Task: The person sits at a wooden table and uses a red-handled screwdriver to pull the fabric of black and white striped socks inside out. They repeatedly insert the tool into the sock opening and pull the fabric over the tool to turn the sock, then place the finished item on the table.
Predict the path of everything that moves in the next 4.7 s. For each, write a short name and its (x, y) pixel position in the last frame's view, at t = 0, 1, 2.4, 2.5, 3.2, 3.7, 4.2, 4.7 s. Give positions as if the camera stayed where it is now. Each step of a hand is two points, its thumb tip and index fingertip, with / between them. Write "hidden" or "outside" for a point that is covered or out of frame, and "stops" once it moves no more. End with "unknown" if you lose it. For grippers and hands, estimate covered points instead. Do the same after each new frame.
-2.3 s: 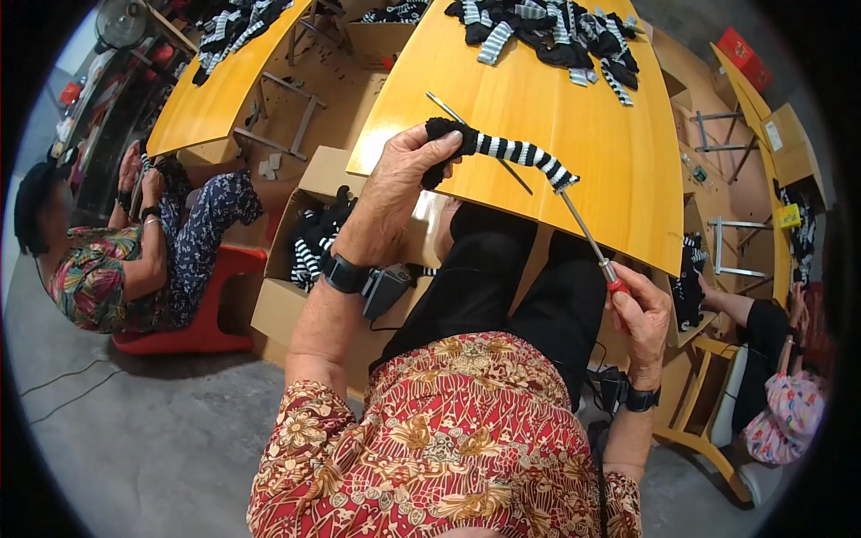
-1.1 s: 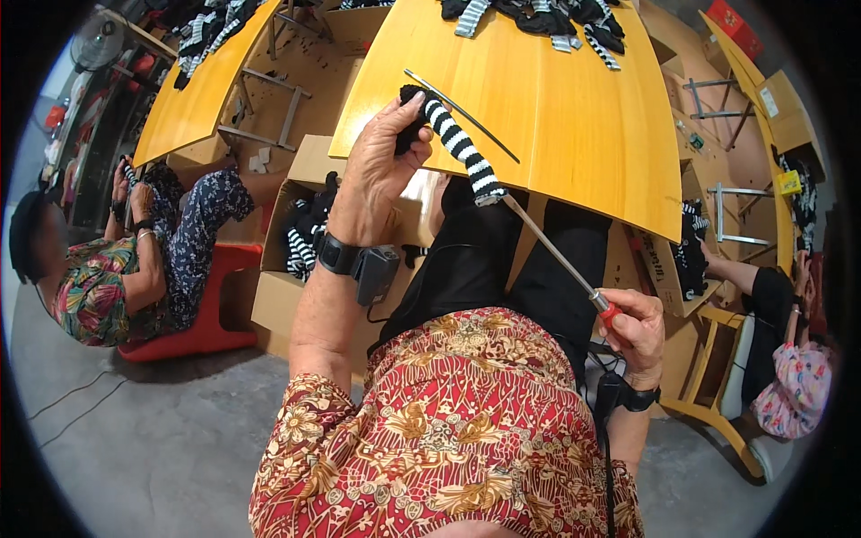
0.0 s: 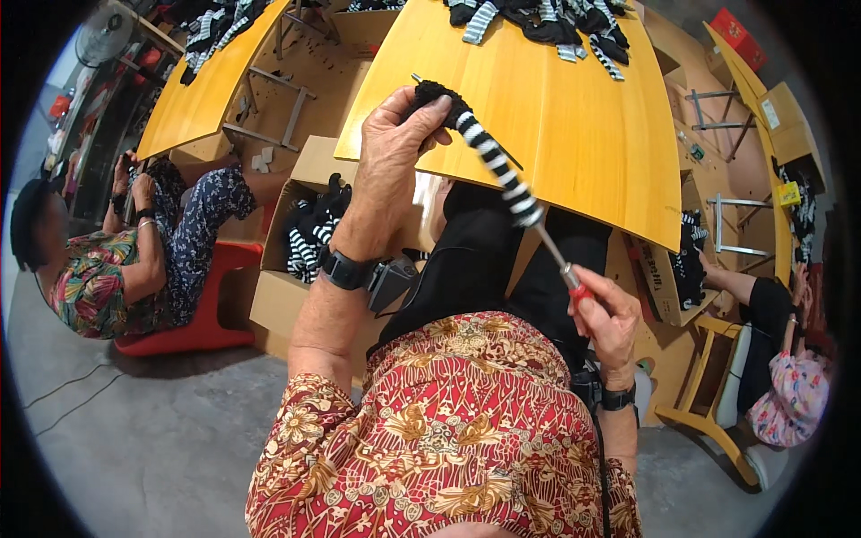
black and white striped sock: (482, 143) (493, 137) (534, 196) (535, 195) (497, 166) (458, 99) (491, 129) (536, 146)
red-handled screwdriver: (560, 261) (558, 252) (564, 268) (564, 267) (552, 245) (553, 135) (518, 112) (518, 112)
left hand: (443, 102)/(445, 95) (485, 123)/(475, 82) (499, 160)/(498, 137) (499, 160)/(501, 142) (461, 121)/(466, 119) (408, 101)/(429, 99) (450, 117)/(471, 121) (466, 129)/(473, 128)
right hand: (584, 300)/(577, 272) (577, 295)/(576, 263) (582, 297)/(578, 263) (581, 298)/(577, 263) (584, 288)/(576, 260) (576, 171)/(574, 150) (532, 127)/(532, 108) (530, 138)/(527, 138)

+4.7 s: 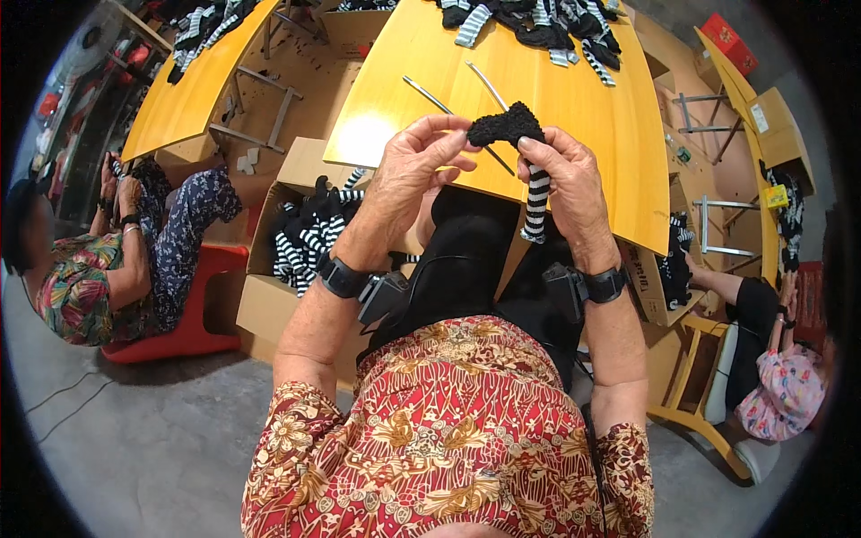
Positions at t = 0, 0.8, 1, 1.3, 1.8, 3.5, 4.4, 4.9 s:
black and white striped sock: (530, 151) (517, 167) (519, 172) (519, 176) (464, 186) hidden hidden hidden
black and white striped sock: (596, 63) (596, 63) (596, 63) (596, 63) (596, 63) (583, 189) (560, 211) (565, 208)
left hand: (460, 132)/(466, 132) (483, 156)/(483, 164) (469, 140)/(474, 139) (488, 159)/(490, 147) (440, 155)/(444, 151) (521, 174)/(561, 194) (544, 241)/(540, 241) (541, 230)/(543, 224)
right hand: (525, 142)/(521, 143) (514, 160)/(507, 157) (521, 155)/(514, 152) (530, 150)/(522, 142) (489, 178)/(485, 171) (612, 199)/(608, 193) (558, 255)/(557, 255) (552, 256)/(560, 246)

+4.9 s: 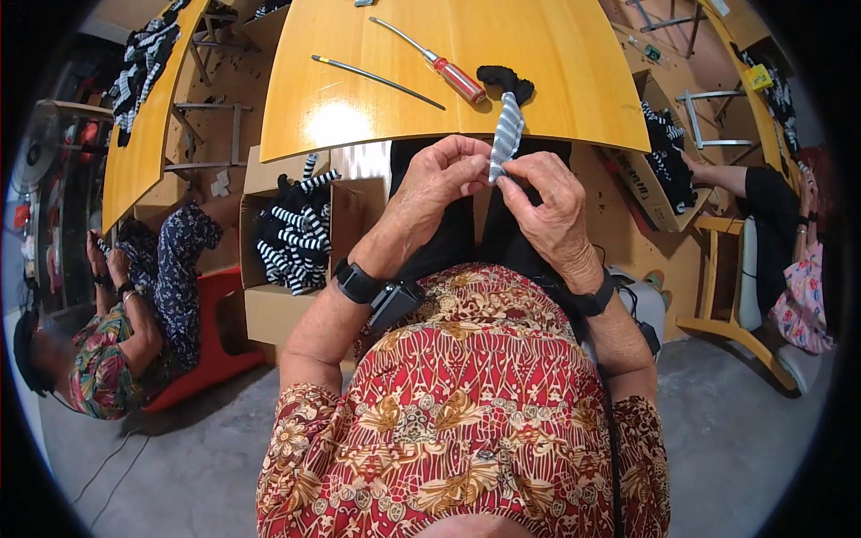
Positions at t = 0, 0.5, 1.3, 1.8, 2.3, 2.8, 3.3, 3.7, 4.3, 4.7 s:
left hand: (486, 157)/(490, 152) (495, 171)/(482, 141) (495, 174)/(488, 148) (497, 166)/(488, 137) (499, 167)/(491, 146) (478, 169)/(483, 149) (487, 162)/(487, 160) (476, 162)/(475, 159) (478, 163)/(477, 158) (489, 171)/(486, 159)
right hand: (508, 182)/(513, 169) (509, 166)/(512, 166) (510, 174)/(512, 171) (500, 171)/(505, 170) (508, 162)/(506, 160) (496, 165)/(500, 159) (497, 163)/(499, 163) (495, 171)/(501, 167) (503, 170)/(506, 166) (511, 163)/(508, 159)

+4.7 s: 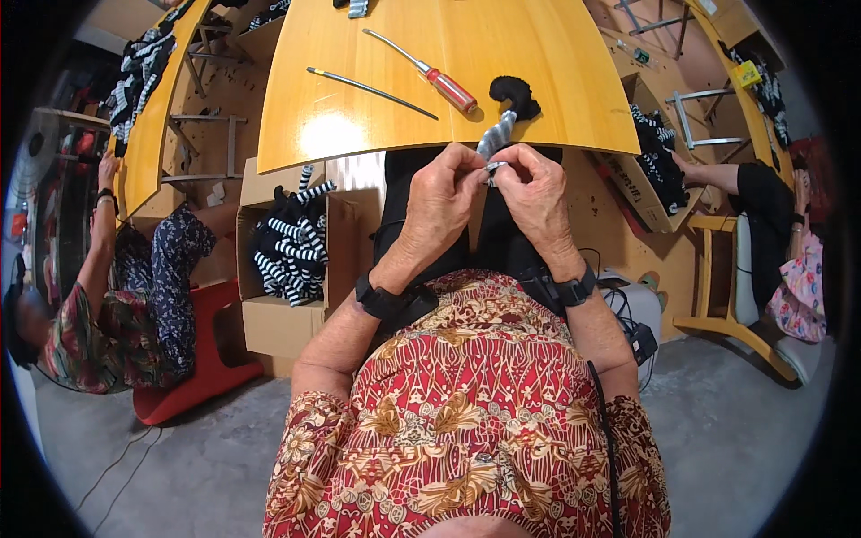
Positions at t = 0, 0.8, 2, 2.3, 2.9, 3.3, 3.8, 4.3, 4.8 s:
black and white striped sock: (503, 128) (490, 144) (476, 158) (470, 156) (473, 157) (471, 169) (470, 178) (469, 176) (476, 169)
left hand: (481, 175)/(477, 164) (471, 164)/(479, 165) (468, 166)/(466, 161) (461, 167)/(460, 164) (463, 163)/(461, 166) (457, 162)/(453, 162) (464, 172)/(458, 174) (460, 173)/(450, 169) (452, 157)/(459, 153)
right hand: (502, 167)/(499, 164) (502, 163)/(504, 164) (493, 165)/(487, 158) (485, 168)/(486, 159) (488, 164)/(489, 163) (490, 168)/(486, 158) (486, 175)/(475, 171) (486, 172)/(486, 176) (486, 156)/(484, 163)

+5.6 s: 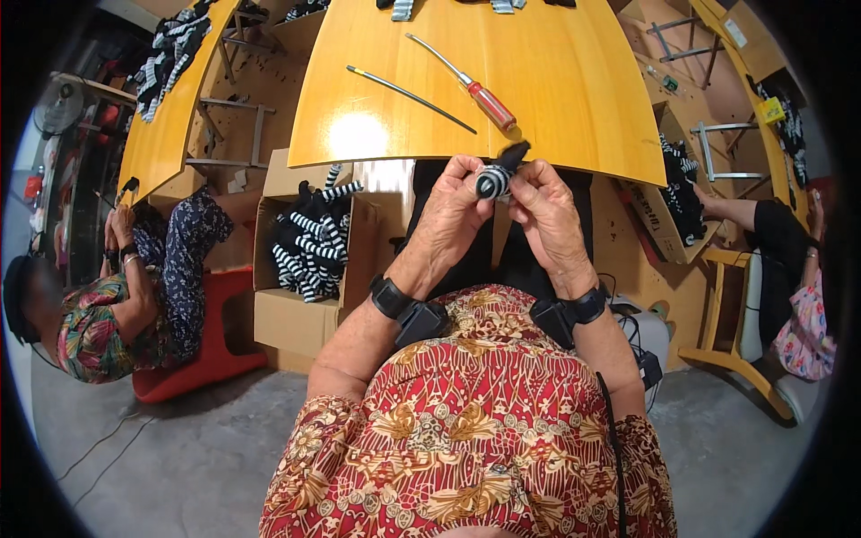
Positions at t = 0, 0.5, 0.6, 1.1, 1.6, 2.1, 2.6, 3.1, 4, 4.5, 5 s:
black and white striped sock: (495, 179) (496, 178) (489, 182) (503, 192) (491, 190) (501, 191) (493, 176) (480, 199) (487, 196) (485, 192) (484, 186)
left hand: (485, 167)/(484, 168) (489, 175)/(486, 171) (485, 178)/(479, 171) (486, 175)/(491, 180) (485, 165)/(485, 168) (484, 174)/(493, 170) (476, 179)/(476, 164) (483, 187)/(481, 181) (476, 179)/(477, 175) (465, 175)/(463, 167) (479, 175)/(477, 174)
right hand: (517, 178)/(518, 182) (521, 171)/(522, 175) (513, 173)/(516, 177) (509, 168)/(511, 172) (513, 172)/(515, 176) (510, 168)/(508, 172) (515, 185)/(519, 185) (503, 189)/(506, 186) (500, 185)/(504, 188) (498, 181)/(499, 187) (508, 176)/(507, 179)

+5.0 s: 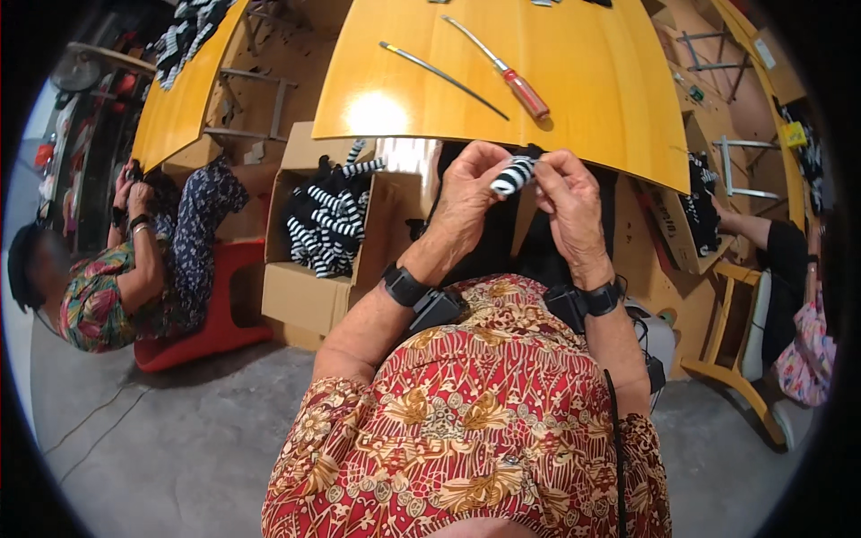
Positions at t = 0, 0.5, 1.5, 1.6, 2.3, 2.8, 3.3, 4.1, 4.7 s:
black and white striped sock: (515, 174) (538, 177) (540, 174) (524, 177) (448, 130) (419, 92) (431, 96) (457, 65) (438, 41)
red-handled screwdriver: (503, 69) (503, 69) (503, 69) (503, 69) (509, 67) (521, 190) (516, 186) (516, 152) (521, 150)
left hand: (511, 163)/(508, 161) (516, 167)/(518, 169) (532, 198)/(532, 153) (533, 192)/(533, 151) (426, 101)/(451, 105) (386, 73)/(413, 70) (397, 71)/(421, 68) (478, 69)/(500, 81) (407, 14)/outside
right hand: (540, 166)/(538, 169) (539, 168)/(538, 171) (543, 161)/(538, 168) (528, 166)/(521, 167) (519, 87)/(519, 70) (554, 230)/(544, 192) (546, 221)/(535, 186) (535, 181)/(531, 147) (544, 205)/(541, 166)

